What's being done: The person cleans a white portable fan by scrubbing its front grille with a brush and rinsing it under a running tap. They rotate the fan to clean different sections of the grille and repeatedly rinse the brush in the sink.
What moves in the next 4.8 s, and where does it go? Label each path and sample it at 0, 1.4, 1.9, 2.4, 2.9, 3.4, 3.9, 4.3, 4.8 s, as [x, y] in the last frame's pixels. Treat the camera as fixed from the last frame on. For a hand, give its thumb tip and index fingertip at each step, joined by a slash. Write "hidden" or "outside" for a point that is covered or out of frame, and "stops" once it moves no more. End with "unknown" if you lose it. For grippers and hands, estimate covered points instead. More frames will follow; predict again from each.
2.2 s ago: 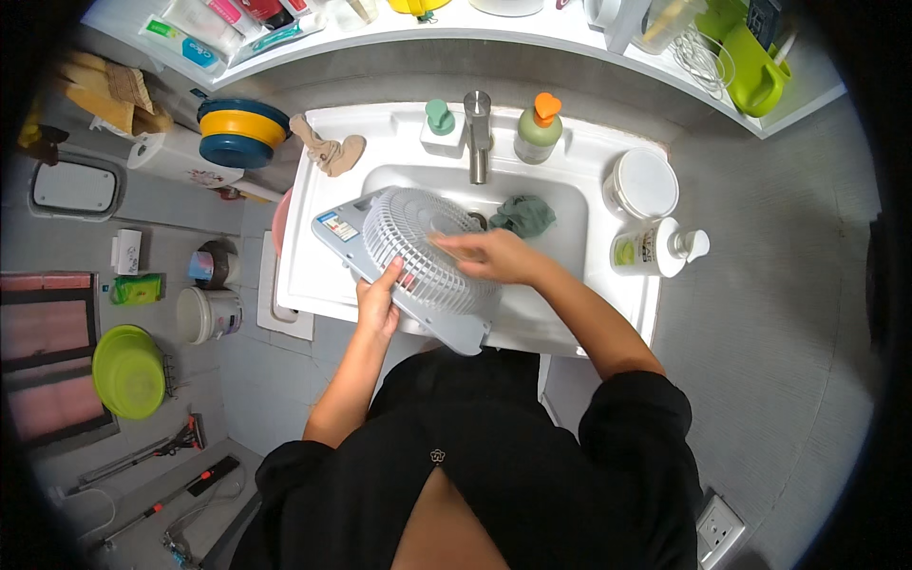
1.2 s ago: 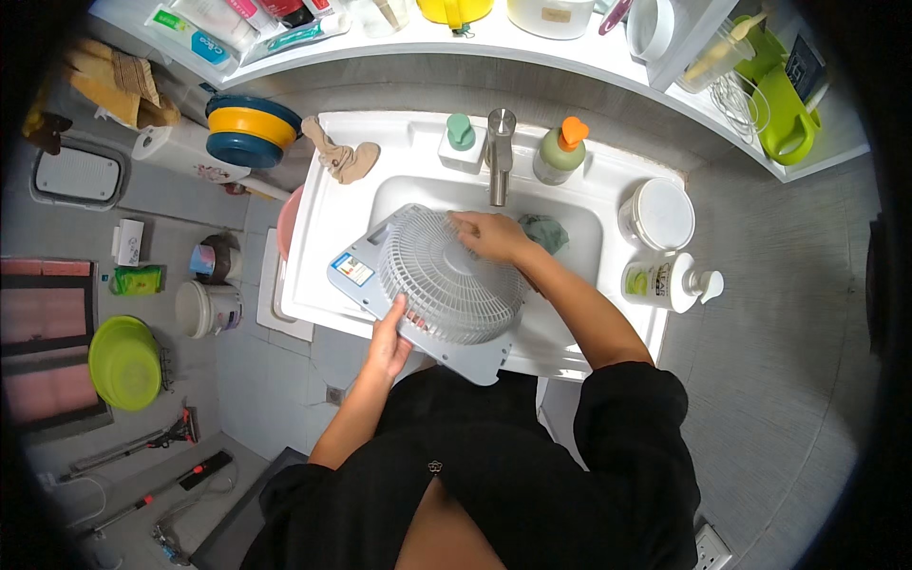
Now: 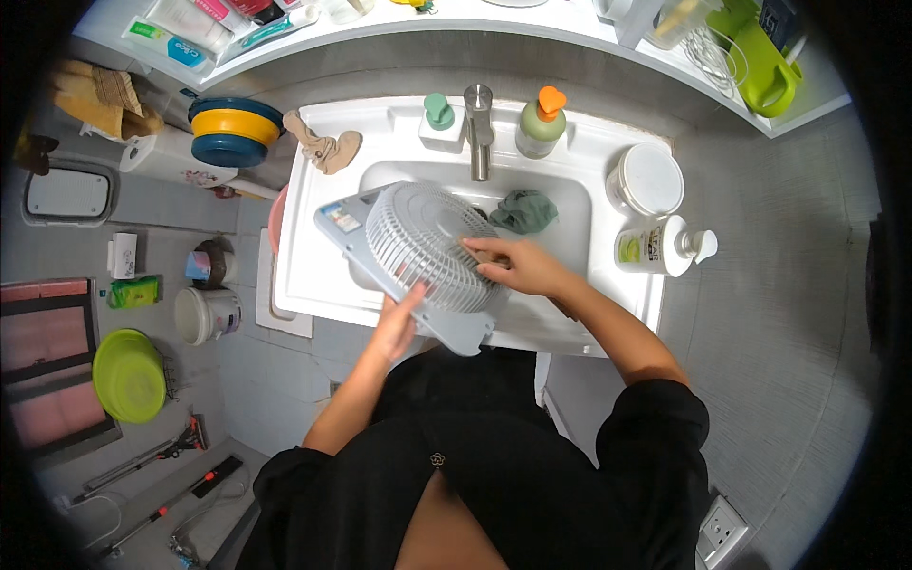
light gray fan grille housing: [419, 256] [430, 260] [395, 258] [399, 252] [415, 258] [405, 260] [414, 260] [423, 253] [419, 248]
wooden scrub brush: [489, 258] [498, 238] [459, 253] [409, 215] [404, 220] [407, 239] [383, 221] [401, 209] [461, 246]
left hand: [411, 274]/[416, 264] [351, 219]/[368, 221] [361, 276]/[378, 249] [400, 270]/[396, 252] [400, 269]/[403, 257] [392, 264]/[397, 254] [395, 253]/[398, 245] [406, 240]/[411, 234] [400, 236]/[404, 230]
right hand: [486, 273]/[471, 242] [507, 252]/[488, 220] [458, 265]/[444, 233] [407, 226]/[394, 196] [407, 230]/[388, 201] [426, 253]/[408, 226] [396, 231]/[372, 208] [402, 227]/[385, 202] [458, 255]/[443, 223]

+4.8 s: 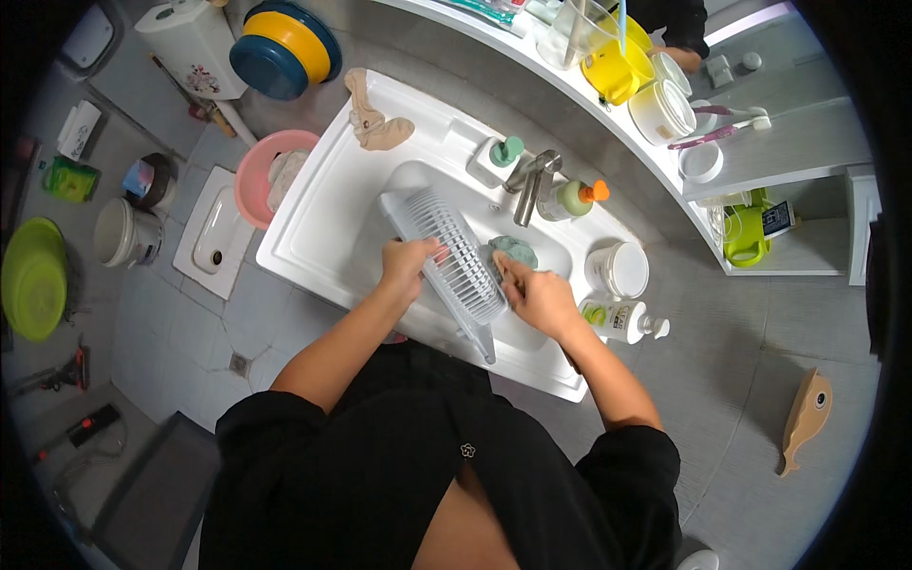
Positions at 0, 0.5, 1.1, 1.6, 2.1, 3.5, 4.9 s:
wooden scrub brush: [507, 275] [502, 260] [490, 299] [500, 300] [512, 308] [553, 283] [476, 209]
left hand: [438, 244]/[438, 239] [439, 252]/[433, 234] [415, 206]/[420, 209] [421, 216]/[427, 217] [411, 244]/[439, 248] [425, 230]/[433, 234] [500, 140]/[498, 134]
right hand: [502, 281]/[496, 250] [492, 252]/[492, 228] [491, 311]/[490, 280] [501, 316]/[501, 285] [508, 319]/[512, 293] [551, 293]/[554, 263] [481, 192]/[484, 191]

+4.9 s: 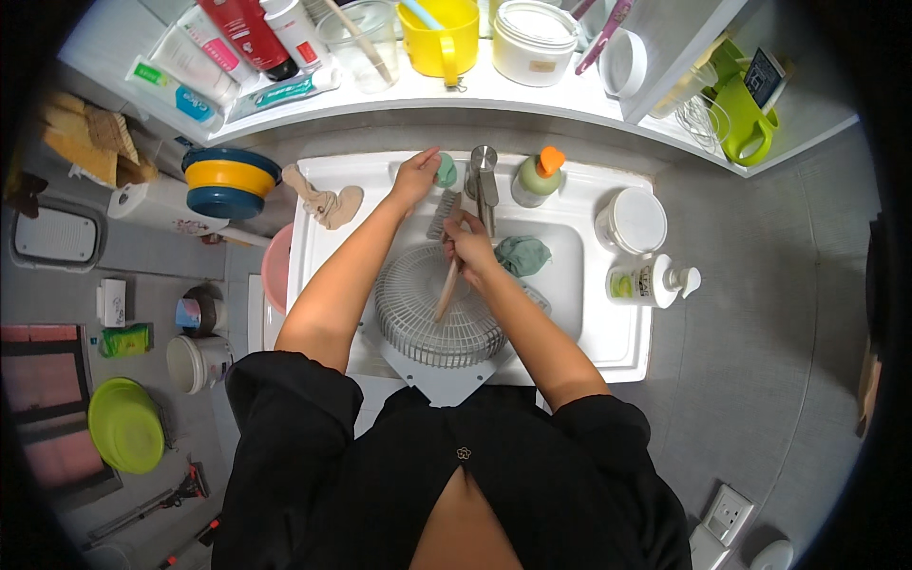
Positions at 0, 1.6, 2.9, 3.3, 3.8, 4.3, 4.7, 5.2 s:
light gray fan grille housing: [445, 313] [438, 307] [440, 304] [432, 296] [440, 303] [448, 312] [451, 308] [445, 306]
wooden scrub brush: [450, 237] [502, 303] [486, 286] [472, 315] [490, 302] [493, 303] [501, 309] [491, 305]
left hand: [439, 158]/[440, 151] [425, 356]/[432, 343] [436, 308]/[450, 296] [441, 308]/[453, 294] [442, 311]/[450, 295] [440, 324]/[449, 308] [435, 322]/[444, 312] [424, 318]/[435, 308]
right hand: [444, 220]/[454, 213] [507, 327]/[503, 289] [484, 315]/[465, 277] [489, 329]/[468, 295] [499, 322]/[486, 287] [507, 319]/[483, 288] [515, 329]/[489, 301] [505, 325]/[479, 298]

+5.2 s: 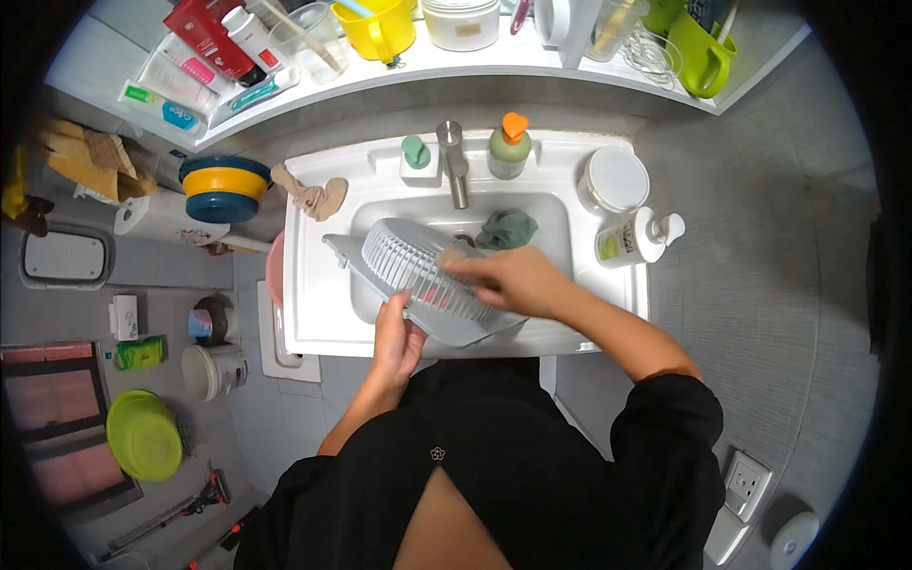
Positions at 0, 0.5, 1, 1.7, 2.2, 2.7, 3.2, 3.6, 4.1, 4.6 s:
light gray fan grille housing: [425, 278] [418, 270] [425, 270] [438, 293] [432, 293] [429, 299] [401, 289] [405, 273] [421, 258] [428, 267]
wooden scrub brush: [463, 268] [467, 271] [479, 267] [465, 252] [433, 269] [432, 268] [441, 262] [408, 248] [427, 238] [399, 247]
left hand: [402, 289]/[414, 280] [400, 281]/[410, 271] [400, 276]/[410, 266] [407, 312]/[413, 286] [424, 299]/[429, 293] [414, 304]/[415, 295] [391, 298]/[393, 282] [400, 267]/[407, 255] [420, 262]/[424, 249] [425, 270]/[428, 255]
right hand: [480, 288]/[449, 262] [480, 294]/[461, 259] [489, 292]/[471, 262] [461, 267]/[444, 224] [450, 274]/[421, 260] [451, 280]/[420, 265] [446, 274]/[427, 249] [421, 264]/[401, 240] [439, 252]/[418, 226] [417, 252]/[399, 242]

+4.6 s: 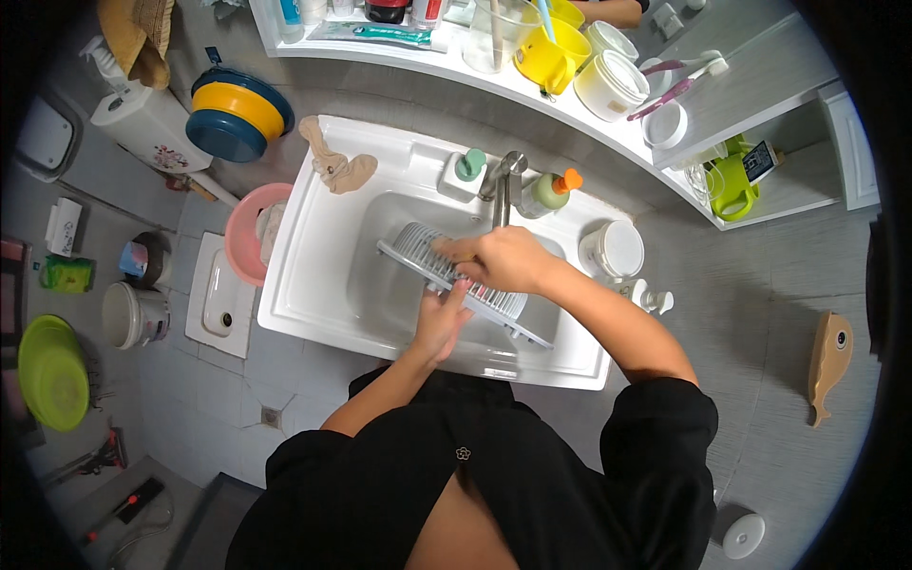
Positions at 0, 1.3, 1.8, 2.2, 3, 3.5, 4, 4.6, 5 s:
light gray fan grille housing: [459, 279] [451, 282] [444, 288] [441, 291] [443, 292] [441, 289] [446, 289] [441, 297] [438, 297]
wooden scrub brush: [450, 254] [456, 301] [471, 330] [504, 345] [496, 279] [477, 290] [489, 288] [460, 256] [454, 259]
left hand: [459, 282]/[459, 267] [438, 279]/[441, 274] [427, 282]/[431, 278] [420, 283]/[420, 276] [440, 295]/[433, 280] [438, 293]/[431, 280] [442, 290]/[435, 279] [447, 302]/[438, 290] [447, 315]/[437, 301]
right hand: [469, 264]/[450, 249] [472, 325]/[458, 299] [486, 352]/[474, 328] [505, 357]/[494, 338] [490, 297]/[483, 273] [484, 302]/[474, 277] [492, 302]/[484, 278] [461, 260]/[453, 244] [454, 263]/[446, 248]

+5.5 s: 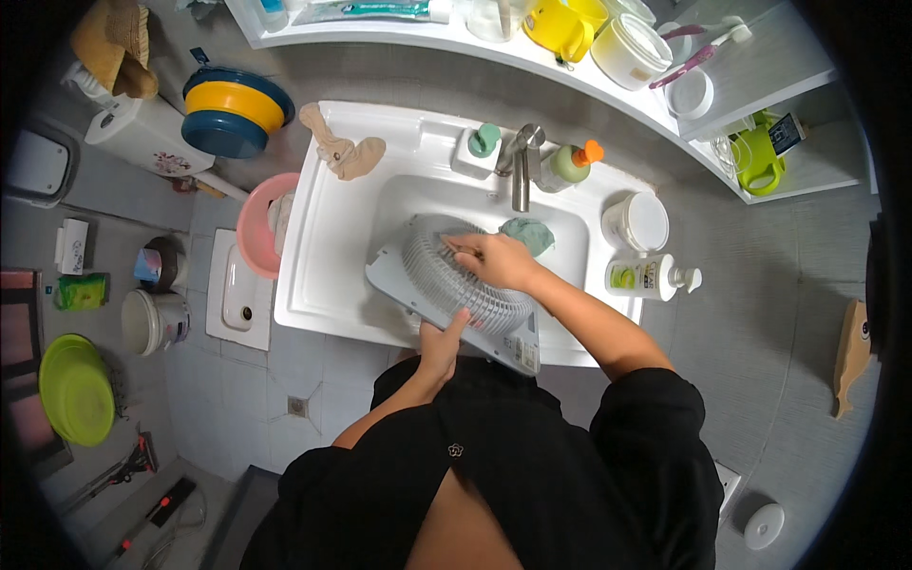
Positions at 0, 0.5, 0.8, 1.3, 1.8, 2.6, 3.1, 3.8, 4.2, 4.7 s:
wooden scrub brush: [460, 252] [498, 297] [507, 297] [489, 298] [509, 293] [496, 277] [473, 315] [508, 259] [523, 264] [525, 269]
left hand: [466, 313]/[454, 295] [442, 312]/[447, 305] [445, 317]/[443, 308] [453, 312]/[453, 308] [452, 314]/[454, 313] [448, 313]/[448, 307] [437, 310]/[438, 305] [430, 299]/[434, 293] [456, 296]/[460, 285] [424, 293]/[444, 288]
right hand: [466, 258]/[457, 241] [450, 271]/[441, 257] [465, 268]/[460, 250] [444, 269]/[441, 253] [472, 282]/[463, 261] [491, 287]/[478, 263] [486, 317]/[466, 294] [503, 261]/[492, 240] [514, 261]/[505, 238] [519, 276]/[506, 243]

